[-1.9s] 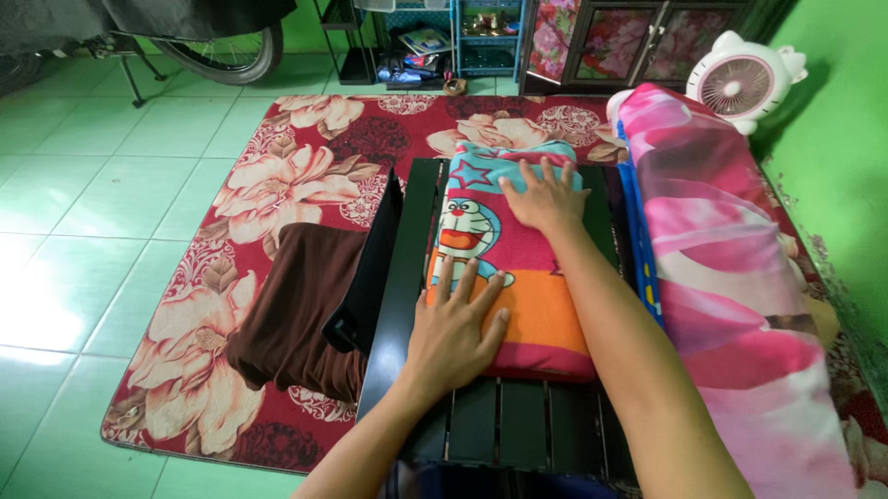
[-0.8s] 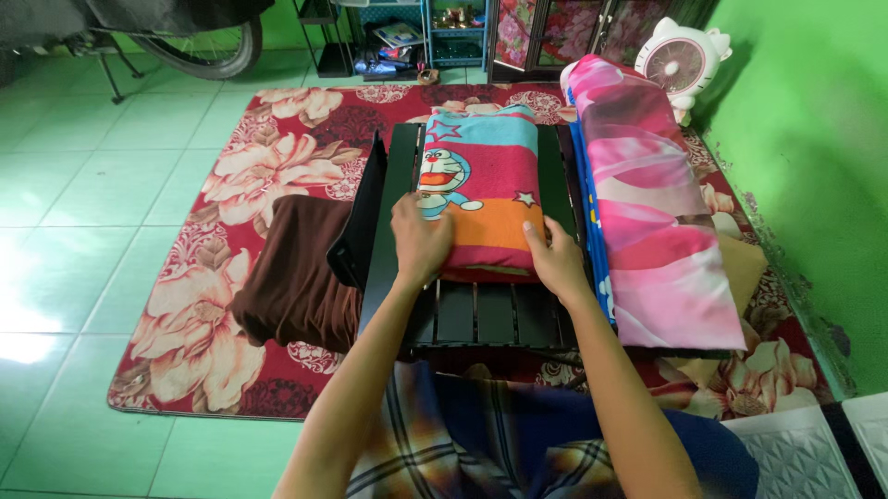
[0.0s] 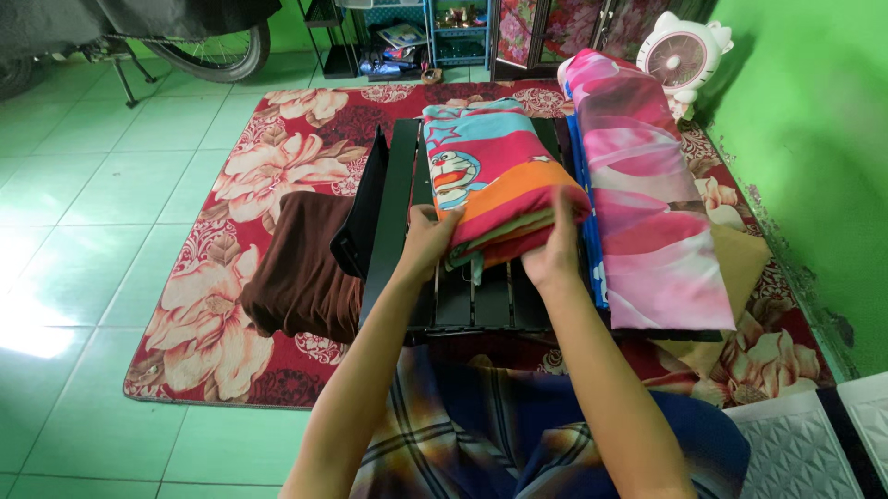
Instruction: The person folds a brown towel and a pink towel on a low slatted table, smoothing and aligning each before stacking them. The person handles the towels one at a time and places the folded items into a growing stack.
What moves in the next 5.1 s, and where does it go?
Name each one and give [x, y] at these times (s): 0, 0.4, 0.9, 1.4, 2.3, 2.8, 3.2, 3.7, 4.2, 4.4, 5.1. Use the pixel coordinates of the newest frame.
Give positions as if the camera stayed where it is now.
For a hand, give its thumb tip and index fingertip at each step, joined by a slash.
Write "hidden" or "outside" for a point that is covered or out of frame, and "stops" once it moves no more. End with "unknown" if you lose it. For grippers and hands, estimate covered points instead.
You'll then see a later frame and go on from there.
striped Doraemon towel: [497, 177] [484, 166] [440, 189] [441, 198] [489, 194] [489, 190] [475, 195] [511, 148] outside [653, 54] [654, 160]
left hand: [458, 210]/[438, 211] [438, 163]/[443, 164] [380, 251]/[404, 214] [389, 198]/[430, 173] [437, 199]/[432, 234] [432, 195]/[450, 190] [401, 181]/[436, 177] [428, 116]/[453, 94] outside [554, 40]/[596, 35] [610, 144]/[641, 172]
right hand: [564, 191]/[542, 180] [493, 184]/[513, 168] [399, 284]/[390, 218] [465, 229]/[465, 195] [511, 237]/[470, 218] [551, 235]/[518, 219] [533, 167]/[514, 179] [590, 95]/[571, 102] outside [787, 56]/[736, 62] [760, 205]/[717, 208]

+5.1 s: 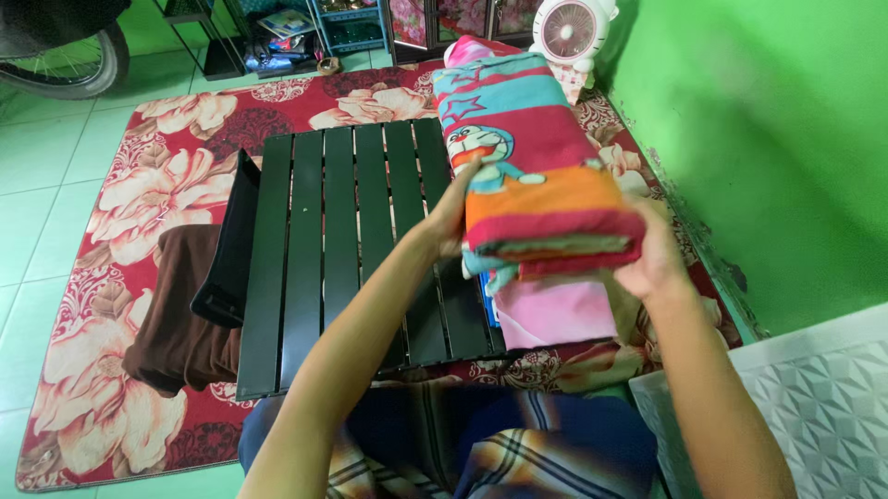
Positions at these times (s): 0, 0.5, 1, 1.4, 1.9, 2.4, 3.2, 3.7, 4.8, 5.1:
striped Doraemon towel: [534, 155] [530, 161] [516, 158] [530, 157] stops
left hand: [479, 152]/[519, 173] [503, 207]/[472, 172] [507, 248]/[470, 236] [500, 221]/[456, 181] [567, 155]/[545, 110] [575, 110]/[553, 80] [462, 321]/[467, 273] [334, 239]/[310, 209] [323, 232]/[295, 210] [324, 234]/[296, 211]
right hand: [628, 194]/[594, 200] [632, 240]/[634, 230] [576, 181]/[579, 159] [519, 202]/[536, 158] [543, 217]/[569, 182] [551, 216]/[575, 179] [546, 215]/[570, 181] [389, 215]/[405, 178] [327, 216]/[341, 178] [325, 216]/[339, 177]

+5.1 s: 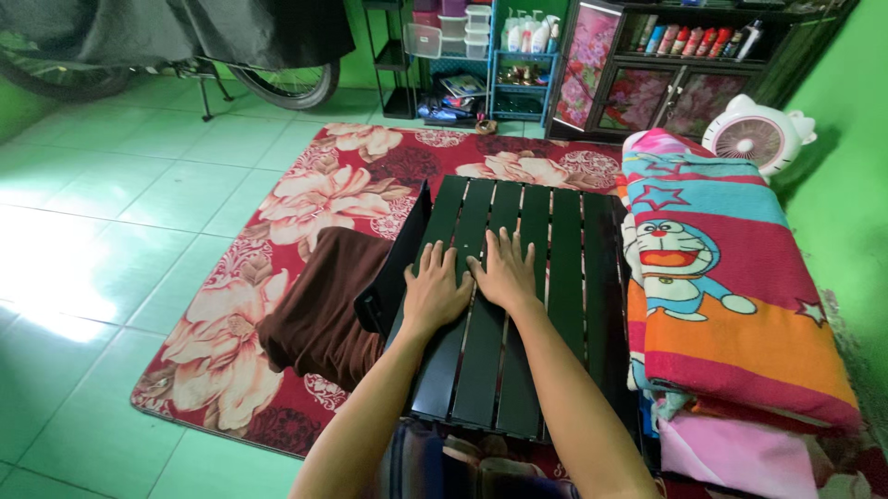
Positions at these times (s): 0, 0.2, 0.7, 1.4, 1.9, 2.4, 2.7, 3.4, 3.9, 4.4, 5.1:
brown towel: [326, 305] [326, 305] [326, 305] [326, 305] [335, 301] [328, 306] [326, 312] [312, 304] [331, 218] [368, 177] [520, 121]
left hand: [469, 278]/[450, 249] [469, 277]/[449, 249] [443, 264]/[442, 254] [288, 317]/[276, 312] [281, 322]/[270, 322] [290, 344]/[271, 363] [270, 359]/[269, 368] [280, 301]/[291, 293] [284, 184]/[301, 185] [307, 120]/[308, 124] [438, 35]/[439, 38]
right hand: [469, 260]/[492, 229] [468, 260]/[490, 229] [467, 264]/[488, 233] [371, 253]/[376, 228] [357, 251]/[360, 245] [357, 253]/[359, 247] [356, 253]/[359, 248] [358, 254]/[360, 253] [342, 273]/[360, 228] [399, 169]/[400, 161] [578, 96]/[581, 78]

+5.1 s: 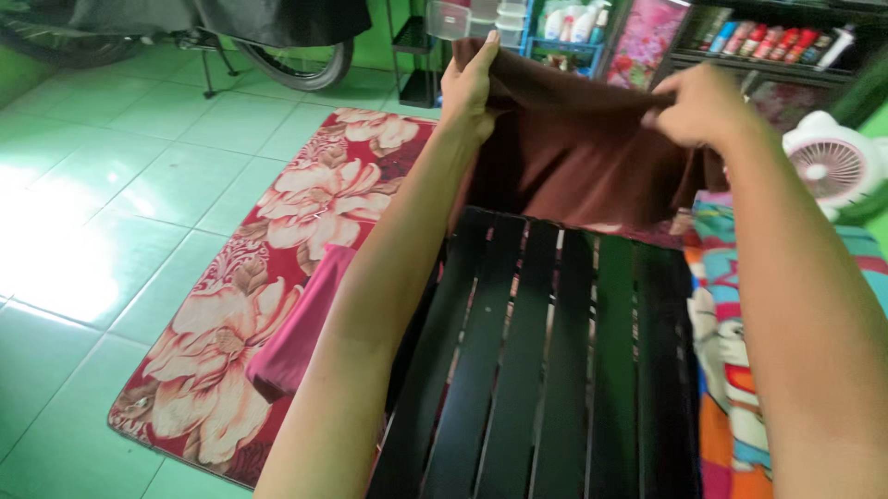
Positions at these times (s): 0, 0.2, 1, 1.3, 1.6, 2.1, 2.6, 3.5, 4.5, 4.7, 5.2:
brown towel: [576, 146] [609, 129] [570, 349] [573, 382] [577, 423] [572, 431] [579, 414] [610, 461] [556, 381] [559, 385] [559, 395]
left hand: [492, 36]/[491, 37] [511, 51]/[505, 55] [455, 343]/[460, 332] [460, 393]/[458, 375] [447, 459]/[433, 435] outside outside outside [416, 444]/[397, 429] [420, 449]/[402, 432] [425, 452]/[410, 442]
right hand: [650, 124]/[656, 102] [740, 78]/[733, 58] [654, 474]/[631, 432] outside/[645, 492] outside outside outside outside [666, 390]/[698, 382] [666, 396]/[701, 383] [581, 454]/[611, 402]

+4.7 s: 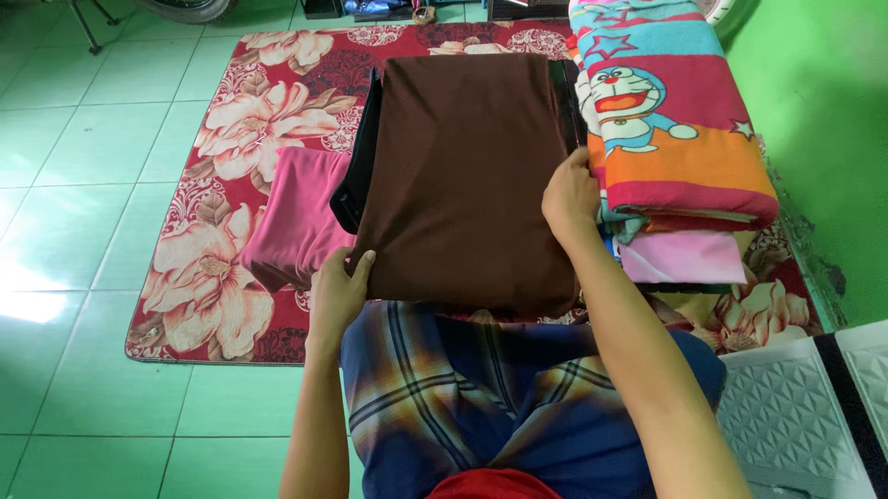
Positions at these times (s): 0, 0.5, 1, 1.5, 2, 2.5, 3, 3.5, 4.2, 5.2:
brown towel: [469, 180] [468, 183] [476, 170] [476, 131] [476, 102] [476, 177] [485, 153] [484, 156] [457, 199] [465, 208]
left hand: [371, 250]/[358, 252] [375, 250]/[364, 252] [374, 211]/[358, 192] [365, 126]/[371, 115] [340, 137]/[349, 98] [374, 240]/[384, 217] [429, 195]/[421, 161] [356, 107]/[409, 89] [396, 85]/[378, 87] [402, 50]/[396, 36]
right hand: [561, 181]/[582, 160] [494, 222]/[511, 183] [483, 299]/[485, 245] [571, 221]/[574, 199] [623, 129]/[605, 97] [547, 306]/[536, 254] [451, 204]/[460, 177] [440, 203]/[428, 164] [474, 110]/[488, 85] [492, 107]/[511, 82]

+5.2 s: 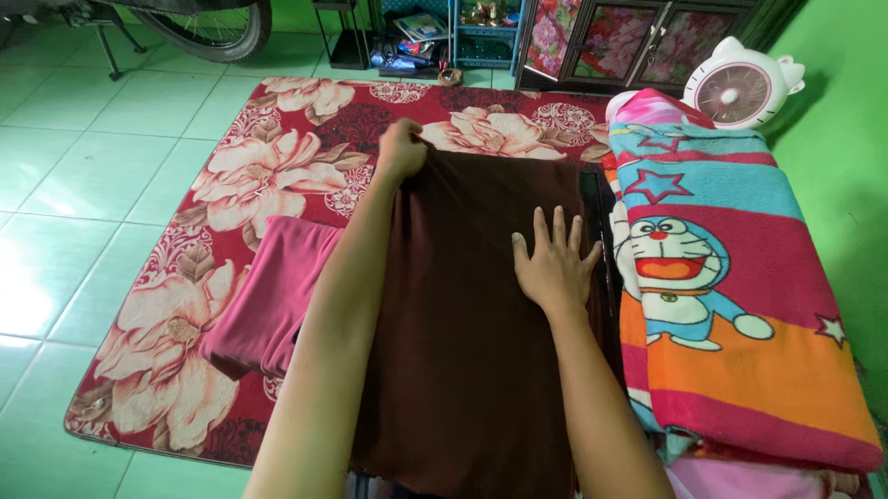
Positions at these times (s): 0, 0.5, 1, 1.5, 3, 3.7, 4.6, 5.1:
brown towel: [472, 319] [479, 310] [471, 318] [471, 318] [483, 322] [491, 327] stops
left hand: [421, 140]/[417, 124] [399, 135]/[400, 126] [467, 167]/[459, 147] [441, 228]/[417, 193] [351, 408]/[328, 396] [461, 393]/[453, 340] [490, 292]/[472, 247] [472, 221]/[451, 184]
right hand: [516, 236]/[542, 207] [514, 236]/[538, 207] [515, 235]/[548, 206] [510, 244]/[545, 214] [520, 311]/[540, 267] [469, 368]/[491, 318] [497, 270]/[516, 236] [486, 241]/[501, 208]

